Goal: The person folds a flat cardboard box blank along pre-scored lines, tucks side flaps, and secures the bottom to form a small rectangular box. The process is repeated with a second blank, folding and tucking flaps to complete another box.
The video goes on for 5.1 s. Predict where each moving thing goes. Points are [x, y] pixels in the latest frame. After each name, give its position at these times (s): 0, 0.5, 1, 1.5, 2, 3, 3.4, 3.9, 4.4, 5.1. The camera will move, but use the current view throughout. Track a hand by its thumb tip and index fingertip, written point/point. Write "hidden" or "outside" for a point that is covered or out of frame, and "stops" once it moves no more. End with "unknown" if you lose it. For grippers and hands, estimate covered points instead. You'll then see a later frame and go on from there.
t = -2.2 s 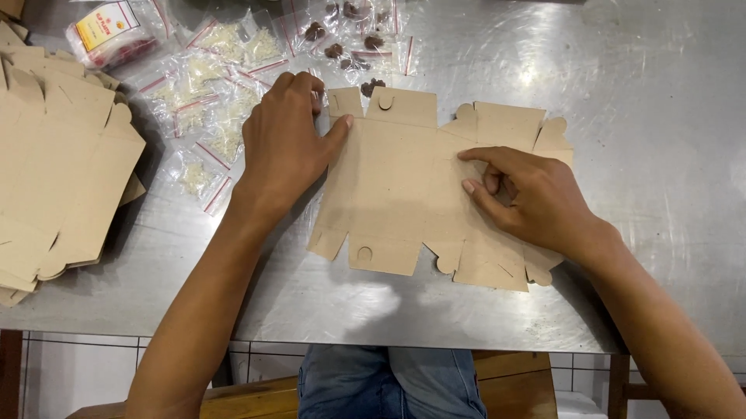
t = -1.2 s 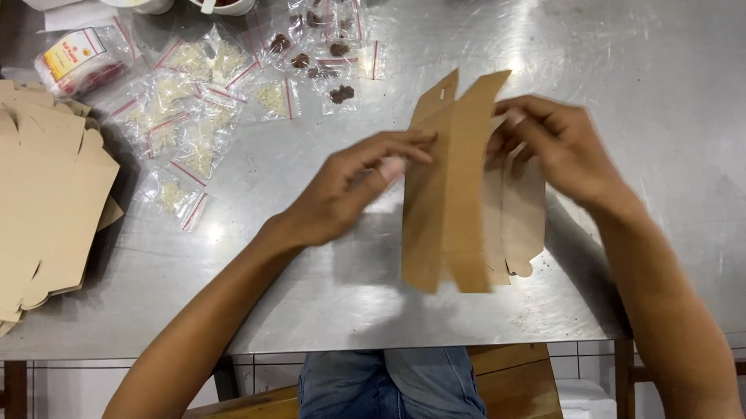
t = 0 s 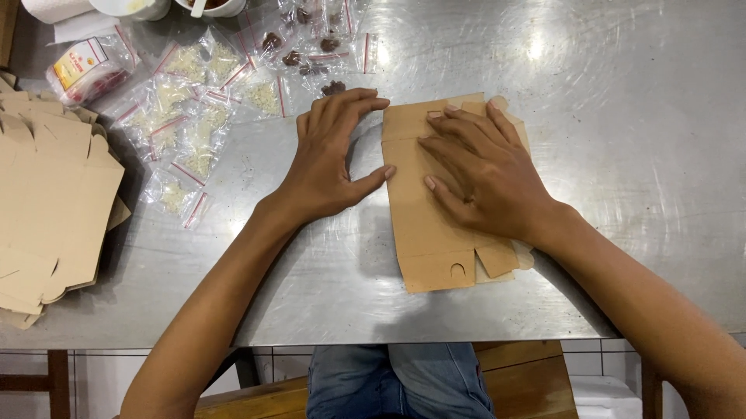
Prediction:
left hand: [393, 170]/[387, 105] [405, 231]/[397, 110] [406, 230]/[398, 112] [385, 162]/[383, 103] [397, 183]/[387, 103] [408, 243]/[402, 120] [401, 203]/[384, 97] [396, 167]/[378, 86] [398, 177]/[388, 96] [406, 240]/[402, 116]

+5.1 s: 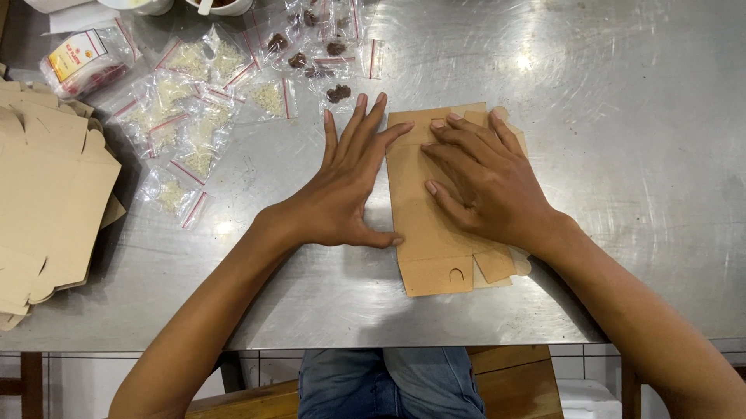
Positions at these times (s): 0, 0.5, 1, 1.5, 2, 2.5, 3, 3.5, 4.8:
left hand: [410, 246]/[410, 124] [415, 246]/[414, 126] [407, 181]/[397, 100] [400, 168]/[394, 97] [415, 255]/[420, 135] [417, 264]/[427, 147] [405, 185]/[399, 100] [396, 152]/[390, 92] [412, 246]/[416, 127]
right hand: [429, 184]/[425, 147] [430, 185]/[426, 148] [429, 186]/[426, 147] [429, 186]/[426, 147] [431, 184]/[426, 147] [431, 184]/[426, 147] [431, 184]/[427, 147] [472, 152]/[464, 122] [502, 139]/[498, 102]

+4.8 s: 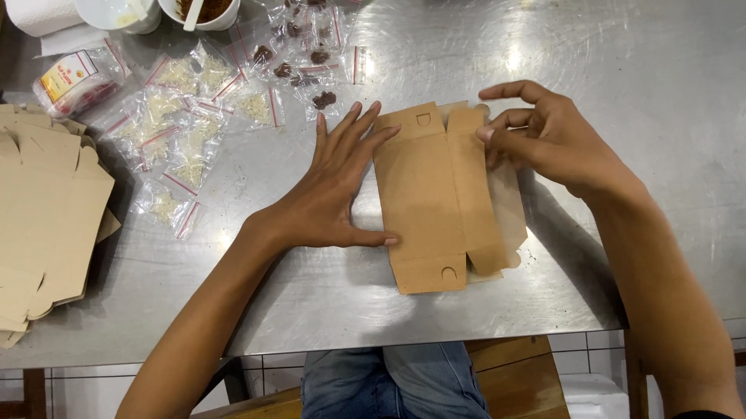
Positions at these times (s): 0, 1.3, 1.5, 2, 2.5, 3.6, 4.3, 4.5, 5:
brown cardboard box blank: [449, 196] [401, 202] [404, 199] [398, 185] [373, 157] [358, 161] [351, 162] stops
left hand: [401, 245]/[398, 129] [320, 138]/[308, 93] [444, 268]/[437, 191] [449, 238]/[456, 228] [397, 177]/[404, 178] [429, 195]/[437, 172] [423, 189]/[427, 184] [425, 194]/[428, 186] [432, 202]/[427, 197]
right hand: [482, 136]/[477, 102] [519, 94]/[507, 88] [530, 86]/[517, 79] [528, 95]/[510, 93] [508, 182]/[492, 148] [439, 196]/[452, 188] [435, 197]/[436, 120] [435, 201]/[438, 110] [443, 201]/[438, 185]

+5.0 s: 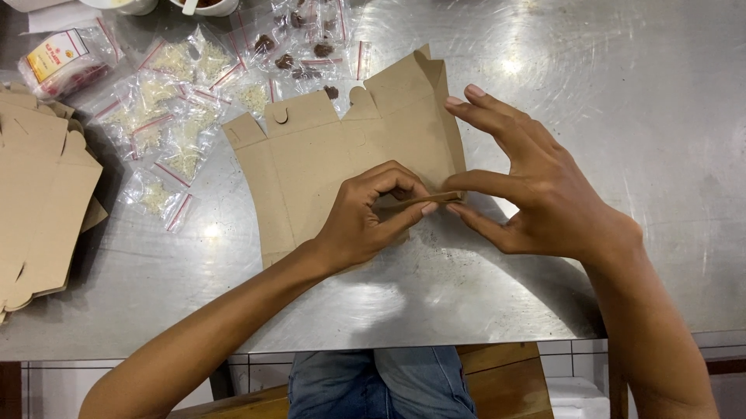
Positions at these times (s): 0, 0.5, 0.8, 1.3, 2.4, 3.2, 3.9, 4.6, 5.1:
brown cardboard box blank: [353, 161] [356, 162] [363, 164] [374, 174] [370, 181] [357, 186] [352, 185] [356, 190] [338, 180]
left hand: [433, 206]/[429, 200] [440, 225]/[432, 217] [450, 250]/[450, 229] [447, 240]/[434, 159] [420, 191]/[378, 172] [439, 227]/[400, 175] [428, 218]/[396, 165] [422, 206]/[422, 190] [421, 224]/[435, 196]
right hand: [445, 206]/[441, 189] [475, 154]/[476, 94] [465, 151]/[469, 79] [478, 132]/[487, 103] [473, 190]/[459, 176] [466, 212]/[461, 182] [456, 212]/[458, 204] [444, 225]/[435, 197] [458, 224]/[452, 202]

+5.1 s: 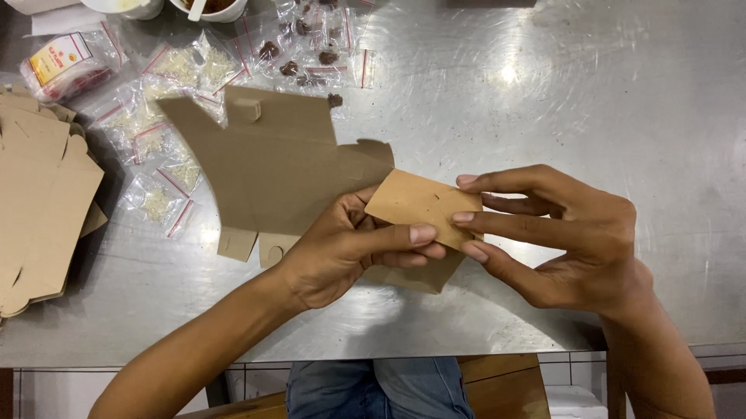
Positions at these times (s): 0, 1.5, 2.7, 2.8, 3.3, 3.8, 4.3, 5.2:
brown cardboard box blank: [344, 192] [349, 179] [364, 165] [369, 165] [380, 180] [385, 185] [384, 186] [391, 163]
left hand: [427, 238]/[441, 208] [412, 249]/[432, 204] [399, 184]/[412, 176] [399, 186]/[412, 175] [413, 205]/[417, 188] [422, 212]/[425, 194] [428, 215]/[427, 198] [429, 236]/[437, 236]
right hand: [465, 239]/[460, 217] [484, 186]/[490, 165] [444, 208]/[443, 198] [431, 215]/[427, 205] [439, 211]/[453, 218] [445, 209]/[468, 224] [440, 208]/[462, 219] [510, 152]/[479, 121]

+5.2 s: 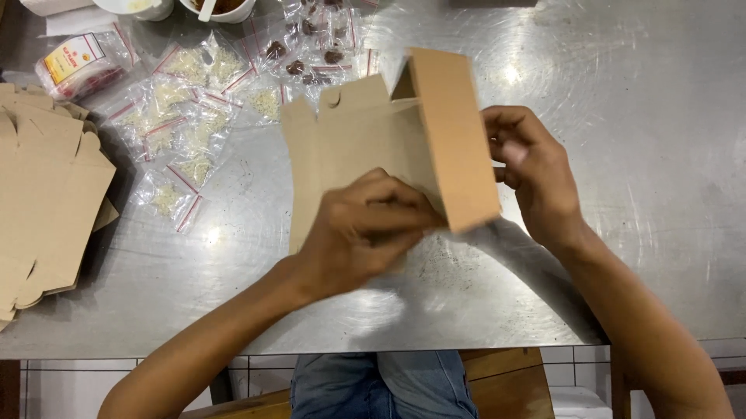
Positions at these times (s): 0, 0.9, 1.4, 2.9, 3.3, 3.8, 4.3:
brown cardboard box blank: [394, 157] [419, 173] [391, 196] [394, 161] [388, 160] [376, 160] [345, 177]
left hand: [431, 228]/[439, 228] [407, 230]/[437, 202] [436, 225]/[443, 201] [434, 209]/[428, 180] [429, 208]/[424, 177] [423, 200]/[406, 177] [416, 210]/[396, 185]
right hand: [511, 146]/[480, 117] [503, 183]/[478, 151] [476, 218]/[486, 200] [472, 183]/[492, 176] [463, 189]/[486, 182] [473, 206]/[492, 166] [415, 245]/[466, 166]

